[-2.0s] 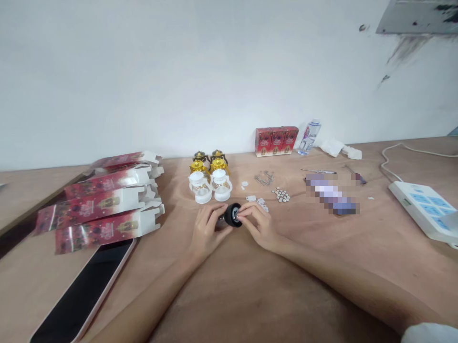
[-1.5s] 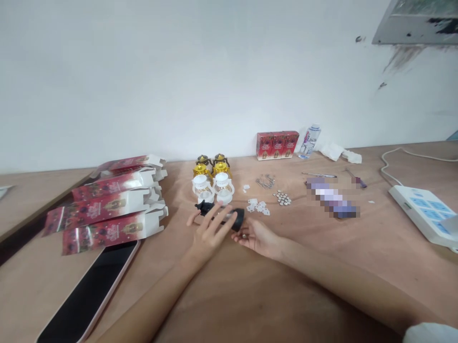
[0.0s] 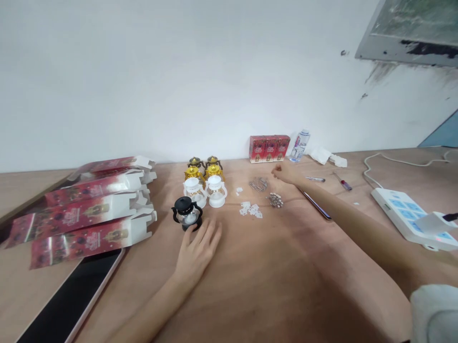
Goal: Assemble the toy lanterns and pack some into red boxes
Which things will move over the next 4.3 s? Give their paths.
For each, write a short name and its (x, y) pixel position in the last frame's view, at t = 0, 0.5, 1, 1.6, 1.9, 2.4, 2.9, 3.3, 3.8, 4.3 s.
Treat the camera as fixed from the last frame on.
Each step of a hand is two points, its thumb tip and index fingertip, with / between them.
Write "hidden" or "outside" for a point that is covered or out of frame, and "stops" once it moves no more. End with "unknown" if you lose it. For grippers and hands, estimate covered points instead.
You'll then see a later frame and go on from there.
red cardboard box: (257, 149) (256, 149) (264, 140) (234, 247) (239, 249) (228, 243) (231, 247) (165, 187) (187, 160) (196, 165)
black toy lantern: hidden hidden hidden hidden hidden hidden hidden (265, 216) (240, 264) (240, 264)
left hand: (206, 238)/(221, 226) (198, 239)/(203, 236) (197, 217)/(184, 208) (210, 253)/(208, 223) (216, 257)/(218, 236) (202, 244)/(205, 230) (211, 270)/(209, 237) (138, 209)/(126, 177) (211, 179)/(187, 134) (215, 176)/(226, 156)
right hand: (274, 172)/(272, 175) (257, 158)/(256, 137) (265, 147)/(275, 135) (258, 233)/(255, 214) (265, 225)/(257, 215) (260, 234)/(260, 246) (259, 228)/(258, 233) (274, 185)/(273, 190) (241, 207)/(242, 209) (222, 192)/(242, 182)

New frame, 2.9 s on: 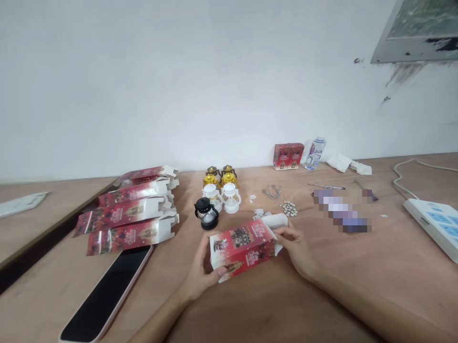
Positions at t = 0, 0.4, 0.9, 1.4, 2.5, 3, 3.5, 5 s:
red cardboard box: (245, 248) (191, 191) (212, 170) (219, 174) (228, 194) (210, 198) (188, 210) (66, 285)
black toy lantern: hidden (275, 219) (251, 259) (251, 259) (251, 259) (251, 259) (251, 259) hidden
left hand: (226, 268)/(225, 238) (170, 209)/(161, 183) (227, 185)/(208, 149) (231, 183)/(240, 166) (242, 206)/(241, 171) (199, 192)/(205, 198) (193, 221)/(191, 195) (114, 280)/(109, 245)
right hand: (272, 233)/(271, 239) (285, 192)/(284, 197) (253, 211)/(254, 213) (236, 197)/(254, 188) (262, 193)/(235, 181) (270, 205)/(243, 194) (219, 232)/(209, 217) unknown

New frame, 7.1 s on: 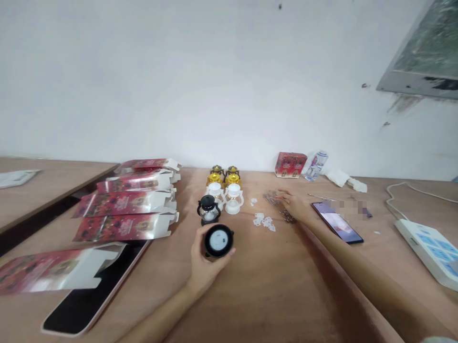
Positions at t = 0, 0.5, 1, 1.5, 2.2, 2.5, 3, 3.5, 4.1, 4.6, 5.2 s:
black toy lantern: (218, 241) (232, 249) (235, 248) (233, 246) (232, 245) (232, 245) (230, 243) (234, 250) (236, 250) (237, 250) (238, 257)
small white battery cover: (218, 240) (239, 248) (242, 248) (239, 246) (239, 245) (238, 244) (237, 242) (241, 251) (257, 236) (258, 229) (258, 229)
left hand: (231, 246)/(218, 229) (240, 252)/(237, 235) (239, 251)/(237, 235) (236, 249)/(234, 233) (237, 249)/(234, 232) (236, 248)/(233, 233) (235, 246)/(232, 231) (239, 252)/(238, 237) (240, 250)/(240, 237) (242, 252)/(241, 237) (244, 257)/(244, 241)
right hand: (279, 199)/(276, 200) (245, 251)/(241, 248) (266, 236)/(260, 239) (257, 201)/(255, 199) (255, 211)/(253, 209) (254, 201)/(252, 199) (246, 239)/(238, 238) (245, 244)/(244, 248) (263, 230)/(262, 236) (256, 251)/(250, 249) (247, 259)/(246, 262)

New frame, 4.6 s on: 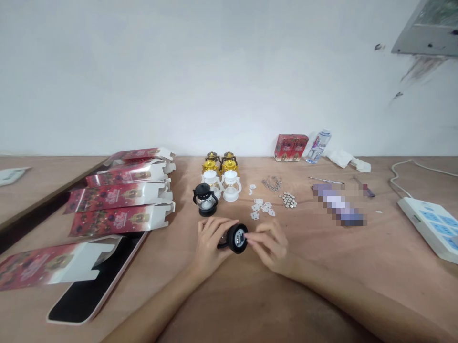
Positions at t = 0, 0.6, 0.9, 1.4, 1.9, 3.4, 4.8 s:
black toy lantern: (233, 238) (236, 243) (238, 242) (239, 240) (241, 241) (238, 200) (232, 205)
left hand: (239, 239)/(238, 224) (242, 244)/(240, 228) (243, 244)/(241, 229) (242, 241)/(241, 227) (241, 240)/(241, 227) (245, 215)/(249, 214) (254, 248)/(253, 247)
right hand: (254, 238)/(247, 236) (244, 246)/(243, 249) (244, 245)/(243, 249) (247, 242)/(242, 244) (248, 241)/(244, 247) (299, 199)/(298, 203) (287, 153)/(288, 134)

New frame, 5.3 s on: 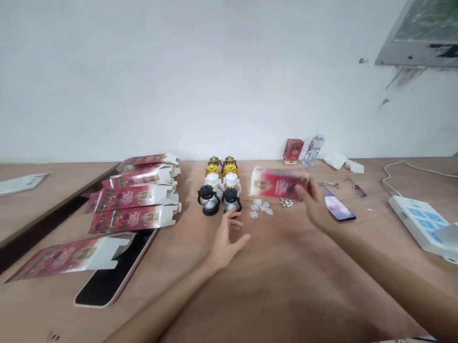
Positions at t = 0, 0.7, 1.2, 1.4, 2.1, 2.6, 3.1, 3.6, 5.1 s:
red cardboard box: (279, 183) (243, 224) (247, 225) (247, 228) (196, 168) (238, 175) (230, 170) (237, 187) hidden
red toy lantern: hidden hidden hidden hidden (276, 232) (265, 233) (265, 233) (265, 233) (264, 238)
left hand: (247, 234)/(238, 212) (229, 220)/(226, 216) (239, 235)/(226, 219) (241, 240)/(229, 217) (209, 194)/(177, 120) (236, 183)/(240, 155) (233, 181)/(229, 154) (240, 194)/(242, 171) unknown
right hand: (294, 184)/(293, 171) (277, 222)/(266, 219) (268, 225)/(265, 229) (265, 227)/(263, 232) (278, 212)/(277, 222) (253, 187)/(255, 176) (245, 185)/(251, 171) (254, 185)/(238, 173) (268, 236)/(262, 232)

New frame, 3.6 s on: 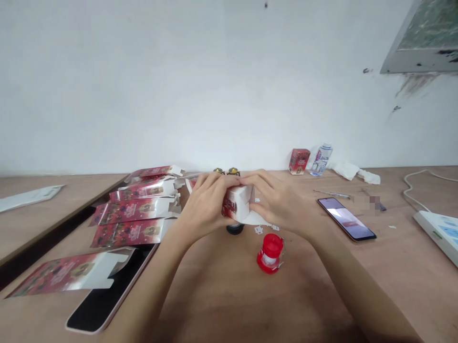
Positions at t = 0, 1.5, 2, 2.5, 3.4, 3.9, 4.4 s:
red cardboard box: (238, 203) hidden hidden (71, 252) (78, 250) stops
red toy lantern: (270, 253) (269, 260) (267, 234) (263, 241) (243, 270) (247, 266) (251, 274)
thin wire lantern handle: hidden hidden hidden hidden (260, 237) (267, 237) (270, 248)
right hand: (256, 200)/(239, 187) (274, 257)/(267, 252) (272, 216)/(271, 215) (265, 221)/(260, 225) (267, 238)/(266, 249) (271, 227)/(273, 236) (264, 245)/(269, 250)

